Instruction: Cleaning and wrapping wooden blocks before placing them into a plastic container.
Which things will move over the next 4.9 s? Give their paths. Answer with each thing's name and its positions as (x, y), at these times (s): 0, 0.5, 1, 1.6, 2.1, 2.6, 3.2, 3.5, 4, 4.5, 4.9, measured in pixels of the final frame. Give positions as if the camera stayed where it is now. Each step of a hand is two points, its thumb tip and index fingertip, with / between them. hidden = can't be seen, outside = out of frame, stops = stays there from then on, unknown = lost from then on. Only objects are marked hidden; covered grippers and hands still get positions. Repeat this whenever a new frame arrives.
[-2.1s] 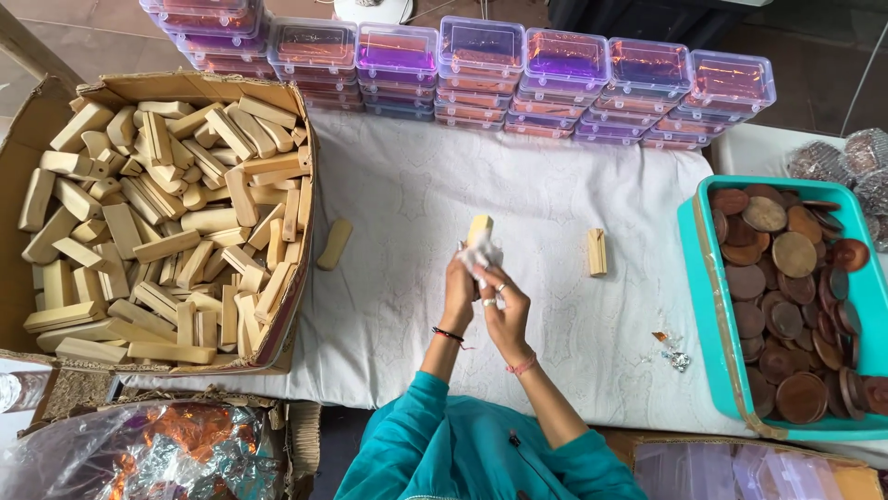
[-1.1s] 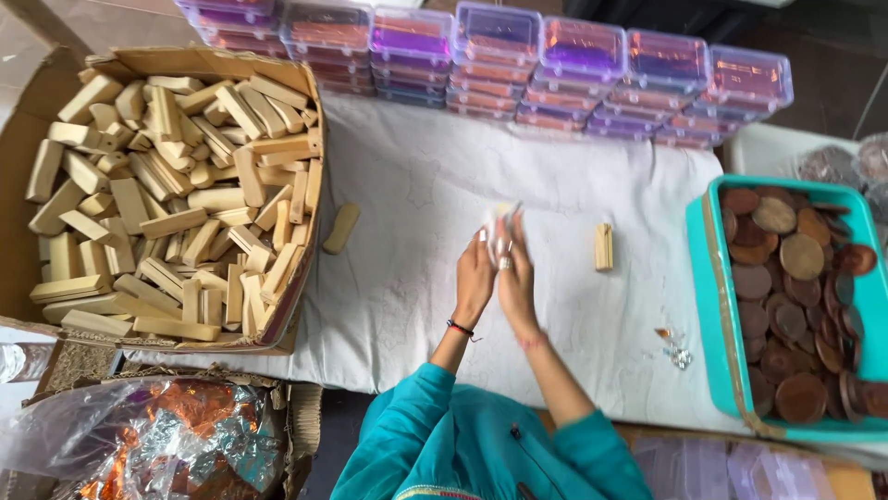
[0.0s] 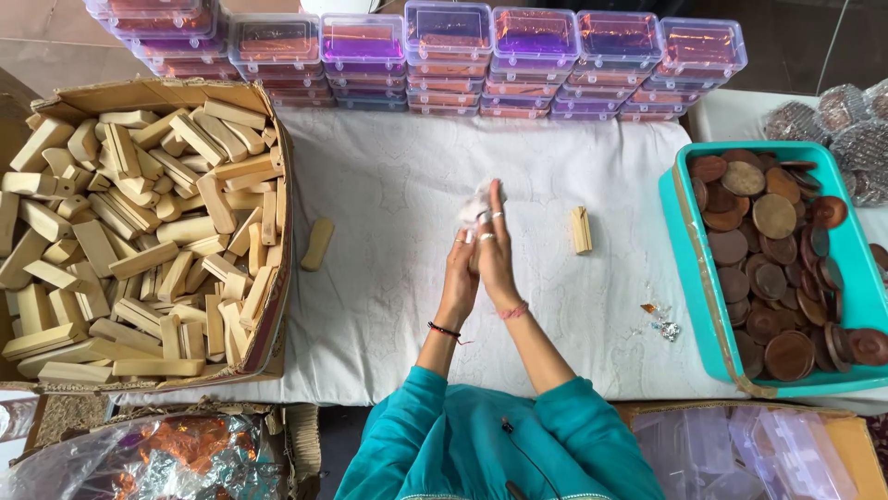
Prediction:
pale wooden block: (476, 250) (470, 260) (470, 261) (454, 251) (441, 243) (439, 245) (434, 257) (433, 255) (431, 245) (429, 235) (440, 226)
white wiping cloth: (475, 211) (464, 216) (462, 219) (479, 241) (478, 249) (479, 247) (476, 271) (490, 238) (441, 247) (431, 270) (434, 263)
left hand: (469, 240)/(473, 221) (455, 240)/(472, 222) (451, 238)/(466, 220) (471, 238)/(465, 210) (446, 231)/(446, 228) (456, 246)/(455, 243) (449, 251)/(447, 246) (434, 238)/(428, 226) (405, 234)/(434, 215) (401, 245)/(442, 233) (436, 237)/(435, 210)
right hand: (483, 222)/(495, 181) (471, 226)/(475, 190) (463, 228)/(475, 185) (494, 204)/(502, 172) (509, 214)/(502, 213) (504, 231)/(486, 227) (485, 244)/(480, 247) (506, 224)/(502, 225) (445, 275)/(434, 245) (446, 297)/(419, 278) (444, 280)/(438, 241)

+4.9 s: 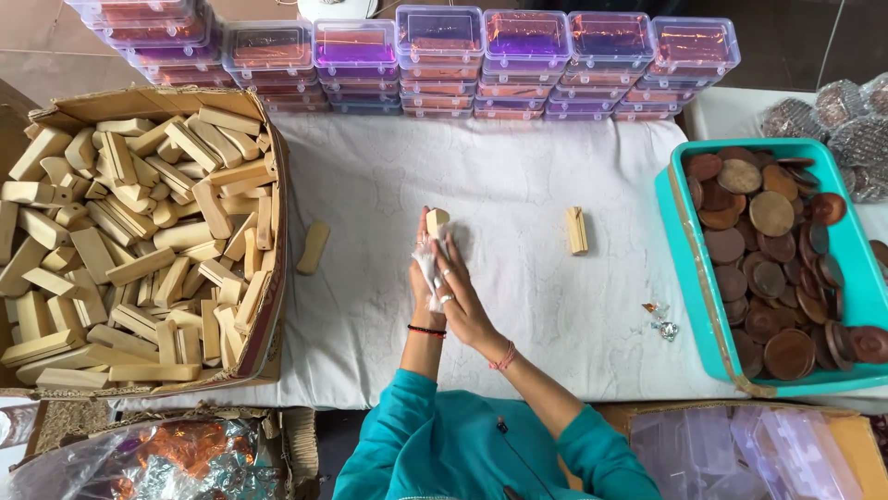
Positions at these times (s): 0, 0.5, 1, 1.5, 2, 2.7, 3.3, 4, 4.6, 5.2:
pale wooden block: (437, 229) (494, 237) (494, 218) (485, 237) (433, 247) (431, 241) (464, 272) (491, 246) (459, 223) (534, 216)
white wiping cloth: (430, 267) (494, 208) (480, 235) (479, 248) (443, 282) (437, 274) (457, 234) (504, 205) (456, 248) (554, 230)
left hand: (433, 240)/(431, 213) (492, 245)/(476, 239) (476, 241)/(485, 275) (443, 246)/(467, 278) (415, 237)/(418, 223) (414, 237)/(421, 217) (454, 247)/(471, 234) (493, 257)/(478, 258) (449, 257)/(455, 275) (333, 252)/(308, 234)
right hand: (441, 284)/(434, 245) (525, 186)/(507, 188) (498, 232)/(499, 214) (502, 235)/(486, 221) (457, 297)/(449, 260) (445, 285)/(445, 250) (470, 231)/(473, 200) (523, 193)/(509, 195) (468, 249)/(465, 235) (556, 232)/(563, 223)

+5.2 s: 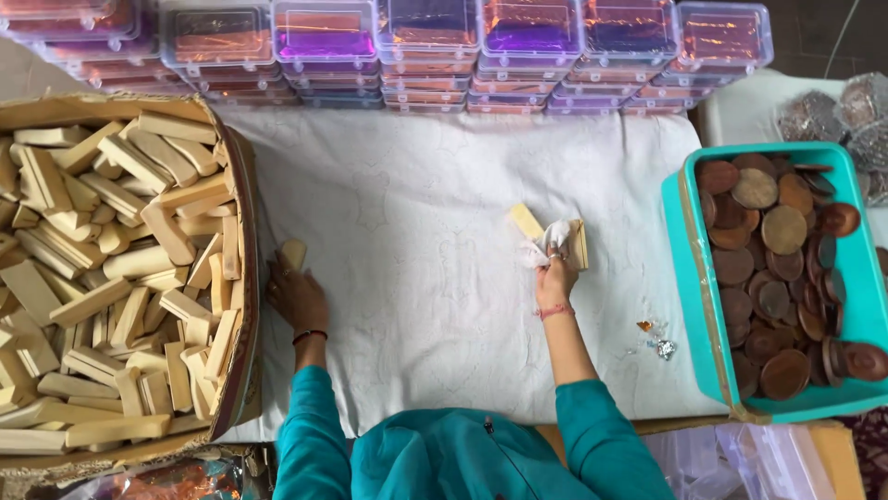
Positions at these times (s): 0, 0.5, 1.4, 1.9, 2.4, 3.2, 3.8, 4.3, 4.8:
pale wooden block: (529, 225) (535, 266) stops
pale wooden block: (290, 261) (400, 272) (409, 294) (430, 332) (498, 279) (438, 281) (461, 285) (479, 288) (420, 279)
white wiping cloth: (549, 242) (463, 266) (409, 301) (434, 285) (496, 264) (440, 295) (478, 247) (472, 271) (434, 299)
left hand: (308, 269)/(277, 252) (381, 266)/(402, 241) (381, 314)/(405, 257) (382, 316)/(403, 275) (485, 315)/(464, 300) (428, 282)/(427, 245) (467, 300)/(465, 274) (444, 280)/(463, 312) (392, 271)/(406, 258)
right hand: (552, 244)/(560, 234) (472, 277)/(472, 261) (420, 321)/(431, 279) (452, 279)/(450, 256) (522, 243)/(489, 252) (439, 296)/(456, 253) (492, 245)/(496, 237) (512, 244)/(479, 240) (432, 303)/(433, 279)

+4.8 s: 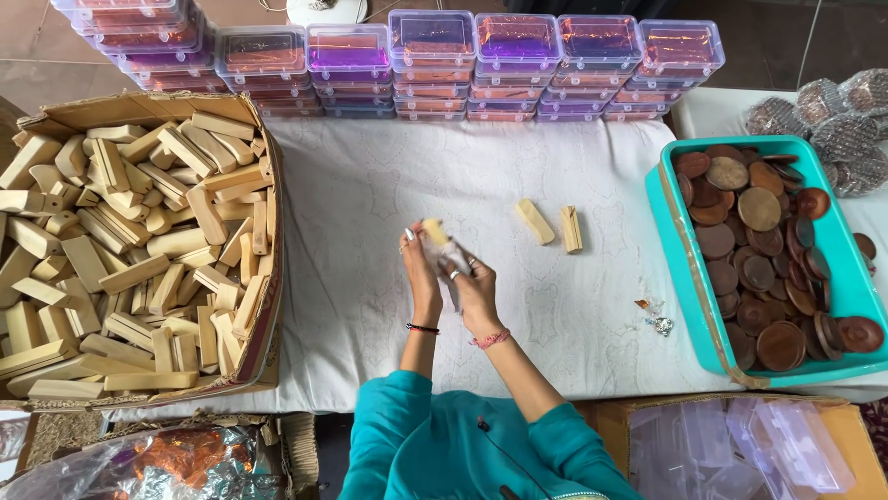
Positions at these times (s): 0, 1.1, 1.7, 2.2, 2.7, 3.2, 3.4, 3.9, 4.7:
pale wooden block: (437, 236) (428, 238) (501, 243) (449, 253) (460, 260) (472, 267) (492, 244) (491, 245) (451, 231)
white wiping cloth: (450, 260) (432, 262) (505, 224) (456, 262) (443, 246) (474, 223) (499, 213) (507, 229) (454, 270)
left hand: (412, 240)/(423, 232) (415, 236)/(431, 215) (488, 259)/(480, 264) (425, 252)/(449, 260) (436, 239)/(440, 214) (444, 245)/(463, 230) (491, 255)/(481, 242) (463, 249)/(482, 285) (437, 242)/(426, 212)
right hand: (448, 262)/(448, 244) (432, 273)/(437, 235) (523, 199)/(507, 194) (466, 252)/(449, 241) (446, 260)/(450, 220) (481, 216)/(484, 197) (514, 192)/(495, 205) (535, 207)/(500, 215) (455, 272)/(460, 241)

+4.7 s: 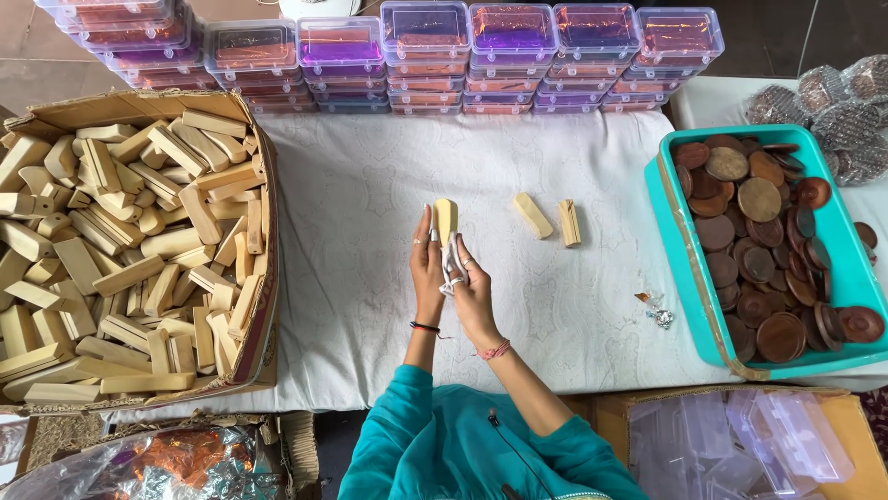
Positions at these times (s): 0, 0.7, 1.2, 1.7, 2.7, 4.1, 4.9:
pale wooden block: (447, 226) (470, 250) (422, 247) (456, 248) (541, 206) stops
white wiping cloth: (451, 267) (483, 221) (444, 273) (479, 287) hidden (605, 437) (723, 371)
left hand: (433, 238)/(421, 208) (449, 247)/(449, 238) (411, 246)/(432, 237) (435, 238)/(457, 235) (449, 272)/(460, 272) (445, 326)/(450, 322) (502, 250)/(524, 249)
right hand: (451, 268)/(456, 236) (501, 202)/(473, 206) (448, 284)/(444, 264) (466, 284)/(474, 267) (560, 313)/(573, 297) (621, 416)/(605, 413) (742, 359)/(755, 352)

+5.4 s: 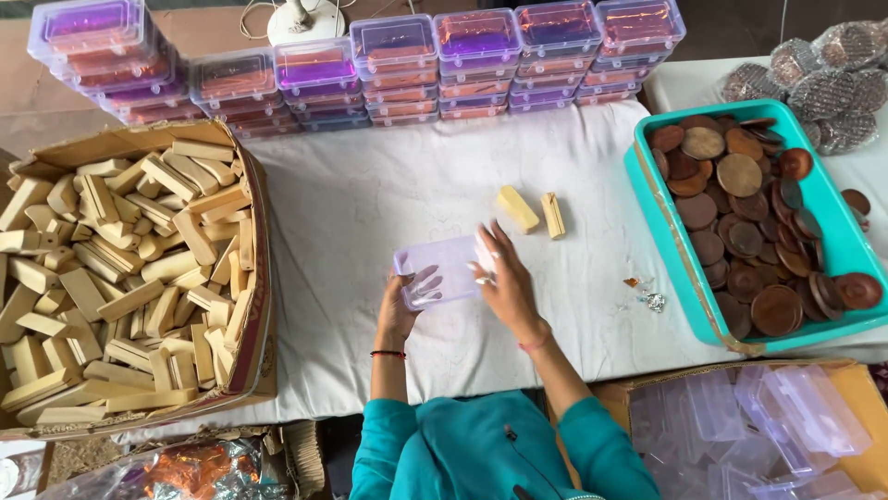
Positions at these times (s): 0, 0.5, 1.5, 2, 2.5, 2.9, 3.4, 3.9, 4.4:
white wiping cloth: (484, 258) (421, 240) (418, 270) (441, 208) (462, 216) (434, 216) (441, 224) (448, 228) (473, 230)
clear purple plastic container: (441, 271) (450, 254) (437, 235) (455, 247) (450, 259) (456, 260) (459, 261) (457, 264) (425, 234)
left hand: (410, 273)/(410, 251) (404, 253)/(412, 241) (390, 236)/(403, 226) (411, 229)/(422, 218) (430, 239)/(430, 226) (432, 236)/(424, 214) (443, 238)/(434, 227) (435, 236)/(439, 227) (380, 223)/(393, 219)
right hand: (473, 265)/(481, 226) (421, 266)/(422, 236) (437, 285)/(410, 264) (455, 231)/(436, 210) (472, 212)/(474, 223) (449, 219)/(448, 218) (452, 225)/(444, 221) (452, 227)/(446, 223) (473, 227)/(465, 212)

